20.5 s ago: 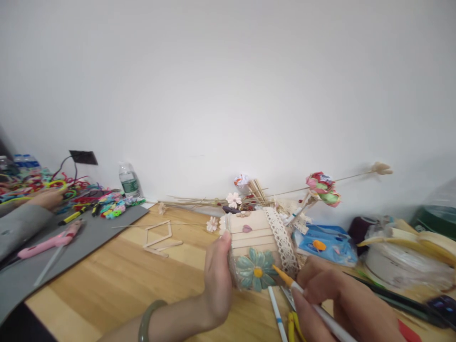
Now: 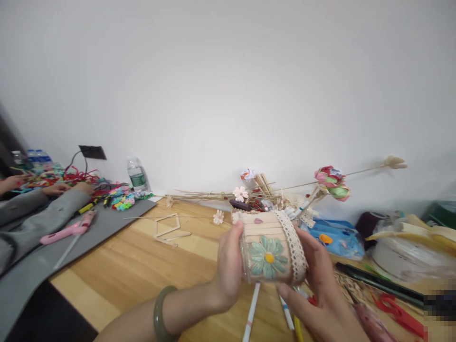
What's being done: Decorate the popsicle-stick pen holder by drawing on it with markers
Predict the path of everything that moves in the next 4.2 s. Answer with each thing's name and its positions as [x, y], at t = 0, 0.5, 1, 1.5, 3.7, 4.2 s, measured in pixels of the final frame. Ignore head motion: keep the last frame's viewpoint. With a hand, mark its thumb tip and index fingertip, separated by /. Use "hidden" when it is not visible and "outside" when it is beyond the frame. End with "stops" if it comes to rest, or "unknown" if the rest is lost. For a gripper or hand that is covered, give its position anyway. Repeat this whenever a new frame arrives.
popsicle-stick pen holder with lace and flower: [271, 248] [267, 274] [266, 303] [271, 274] [240, 250] [240, 250]
white marker with orange tip: [252, 312] [252, 312] [252, 312] [252, 312] hidden outside
white marker cap: hidden hidden hidden hidden [245, 303] outside
left hand: [242, 218]/[259, 219] [260, 233]/[260, 249] [286, 270]/[250, 272] [292, 264]/[267, 262] [249, 312]/[253, 308] outside
right hand: [279, 267]/[290, 229] [275, 303]/[287, 239] unknown

